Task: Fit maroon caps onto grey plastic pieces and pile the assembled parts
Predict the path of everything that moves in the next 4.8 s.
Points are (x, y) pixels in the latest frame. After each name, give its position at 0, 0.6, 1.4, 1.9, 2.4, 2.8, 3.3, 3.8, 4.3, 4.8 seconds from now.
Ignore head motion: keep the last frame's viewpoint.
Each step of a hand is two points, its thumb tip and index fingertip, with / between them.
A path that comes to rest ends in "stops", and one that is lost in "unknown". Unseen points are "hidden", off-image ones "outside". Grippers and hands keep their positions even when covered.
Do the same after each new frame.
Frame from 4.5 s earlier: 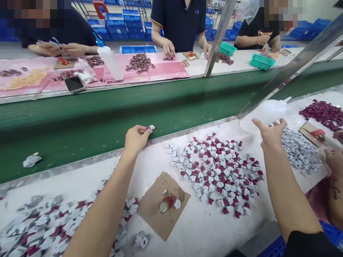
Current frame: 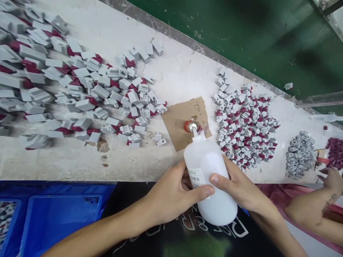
white squeeze bottle: (210, 180) (207, 171) (333, 130) (322, 114) (317, 114) stops
maroon-capped grey piece: (288, 86) (288, 86) (288, 86) (288, 86) (288, 86) (283, 82) (271, 73) (302, 109) (253, 126) (219, 132)
left hand: (216, 187)/(206, 167) (213, 192)/(201, 159) (233, 168)/(232, 138) unknown
right hand: (206, 175)/(200, 158) (207, 188)/(203, 149) (329, 135)/(337, 117) (326, 106)/(330, 111) (287, 117)/(292, 123) (242, 62)/(243, 64) (248, 83)/(250, 83) (289, 100)/(254, 110) (243, 123)/(234, 121) (213, 131)/(210, 126)

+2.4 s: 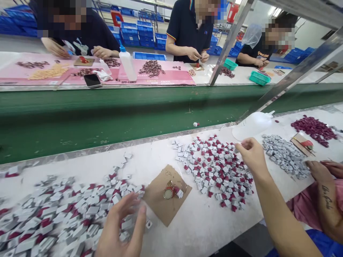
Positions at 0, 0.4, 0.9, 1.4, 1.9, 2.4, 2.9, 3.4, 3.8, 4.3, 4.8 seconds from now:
maroon-capped grey piece: (196, 124) (190, 133) (179, 153) (185, 172) (180, 187) (177, 194) (175, 197) (174, 198) (176, 180) (173, 175) (172, 178)
small grey plastic piece: hidden hidden hidden hidden hidden (151, 189) (152, 189) (156, 186) (165, 177) (168, 173) (171, 176)
left hand: (142, 203)/(133, 195) (124, 191)/(123, 181) (129, 159)/(133, 157) (181, 176)/(184, 171) (179, 184)/(182, 184) (162, 188)/(155, 181) (160, 189)/(155, 188) (162, 189)/(157, 184) (171, 179)/(167, 176) (175, 175)/(172, 171) (178, 178)/(176, 174)
right hand: (233, 140)/(241, 141) (186, 126)/(187, 127) (176, 156)/(183, 150) (189, 164)/(187, 169) (183, 183)/(181, 182) (182, 191)/(177, 189) (179, 195)/(176, 195) (179, 196)/(175, 197) (183, 177)/(184, 172) (180, 173)/(182, 169) (177, 176)/(178, 173)

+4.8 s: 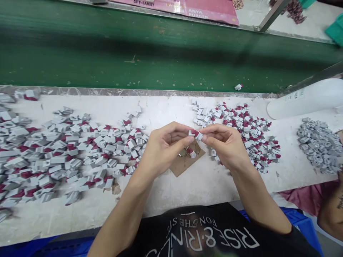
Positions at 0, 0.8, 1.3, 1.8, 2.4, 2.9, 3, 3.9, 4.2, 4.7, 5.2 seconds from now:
maroon-capped grey piece: (197, 134) (172, 75) (136, 69) hidden hidden hidden hidden hidden hidden hidden hidden
maroon-capped grey piece: (238, 87) (225, 85) (213, 80) (182, 142) (188, 159) (188, 160) (188, 160) (186, 157) (187, 156) (201, 137) (204, 134)
small grey plastic piece: hidden hidden hidden hidden (155, 146) (156, 148) (153, 144) (167, 132) (169, 135) (186, 133) (189, 133)
left hand: (200, 138)/(197, 134) (169, 84)/(168, 78) (178, 85)/(179, 72) (191, 141)/(191, 146) (152, 150)/(158, 144) (158, 150)/(161, 146) (153, 143)/(156, 138) (170, 136)/(170, 131) (176, 138)/(172, 135) (194, 135)/(192, 132) (199, 138)/(194, 133)
right hand: (198, 136)/(199, 133) (221, 88)/(223, 86) (211, 92)/(212, 85) (192, 145)/(190, 137) (197, 156)/(197, 157) (195, 155)/(197, 155) (195, 155)/(196, 153) (193, 155)/(191, 156) (194, 154)/(192, 155) (201, 136)/(203, 136) (200, 135)/(204, 134)

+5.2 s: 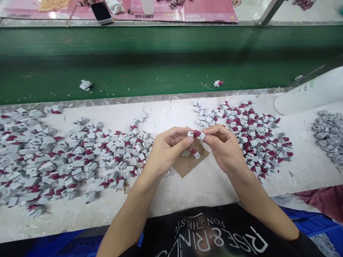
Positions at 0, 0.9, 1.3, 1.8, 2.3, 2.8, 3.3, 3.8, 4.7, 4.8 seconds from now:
maroon-capped grey piece: (199, 135) (181, 104) (161, 81) (19, 106) stops
maroon-capped grey piece: (218, 84) (218, 84) (195, 80) (184, 117) (184, 135) (189, 157) (203, 130) (203, 127) (171, 75) (169, 75)
small grey plastic piece: hidden hidden hidden hidden hidden (150, 115) (186, 128) (194, 126) hidden hidden
maroon-capped grey piece: (298, 77) (298, 77) (298, 77) (298, 77) (298, 77) (298, 77) (298, 77) (298, 77) (298, 77) (225, 69)
left hand: (200, 139)/(195, 133) (184, 110)/(180, 106) (164, 87)/(159, 86) (190, 121)/(190, 119) (170, 128)/(170, 123) (154, 118)/(155, 117) (195, 134)/(188, 129) (204, 132)/(196, 126) (172, 80)/(167, 80) (168, 78)/(164, 80)
right hand: (201, 136)/(205, 134) (186, 107)/(188, 106) (194, 87)/(191, 83) (188, 124)/(186, 122) (191, 136)/(192, 135) (195, 157)/(191, 160) (208, 131)/(208, 128) (207, 130)/(209, 126) (223, 81)/(223, 76) (218, 84)/(217, 81)

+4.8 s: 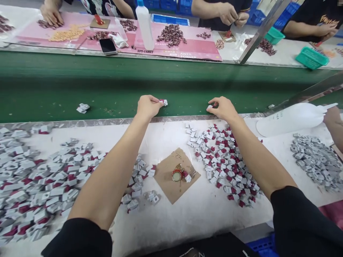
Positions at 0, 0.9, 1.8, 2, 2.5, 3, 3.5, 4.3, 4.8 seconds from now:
maroon-capped grey piece: (164, 103) (64, 113) stops
maroon-capped grey piece: (210, 107) (176, 198) (179, 194) (180, 194) (179, 189) (183, 188) (188, 174) (190, 170) (170, 113)
small grey plastic piece: hidden hidden hidden hidden (145, 160) (168, 167) (184, 159) (186, 163) hidden
maroon-capped grey piece: (271, 106) (271, 106) (271, 106) (271, 106) (271, 106) (271, 106) (271, 106) (271, 106) (209, 109)
left hand: (164, 103)/(160, 105) (189, 160)/(189, 151) (141, 166)/(148, 166) (141, 164)/(146, 165) (147, 164)/(150, 157) (177, 172)/(167, 168) (193, 166)/(187, 157) (194, 169)/(190, 164) (170, 115)/(166, 114)
right hand: (208, 109)/(208, 105) (188, 159)/(186, 152) (192, 184)/(189, 183) (190, 184)/(187, 184) (189, 181)/(184, 182) (192, 177)/(192, 175) (198, 161)/(198, 157) (193, 166)/(194, 162) (209, 114)/(208, 109)

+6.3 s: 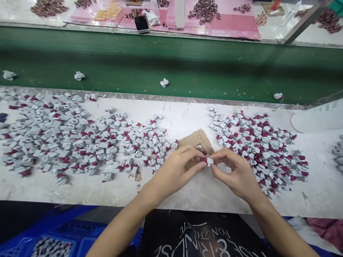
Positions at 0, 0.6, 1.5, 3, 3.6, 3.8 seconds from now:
maroon-capped grey piece: (208, 161) (207, 153) (204, 153) (226, 128) (213, 126) (206, 109)
small grey plastic piece: hidden (159, 116) (189, 137) (216, 127) (207, 126) hidden
left hand: (203, 162)/(205, 162) (167, 116)/(163, 116) (194, 140)/(191, 137) (223, 133)/(218, 129) (214, 132)/(209, 130) (206, 116)/(201, 113)
right hand: (212, 163)/(210, 160) (212, 157)/(212, 159) (208, 157)/(208, 160) (227, 131)/(231, 133) (212, 132)/(215, 131) (209, 112)/(209, 110)

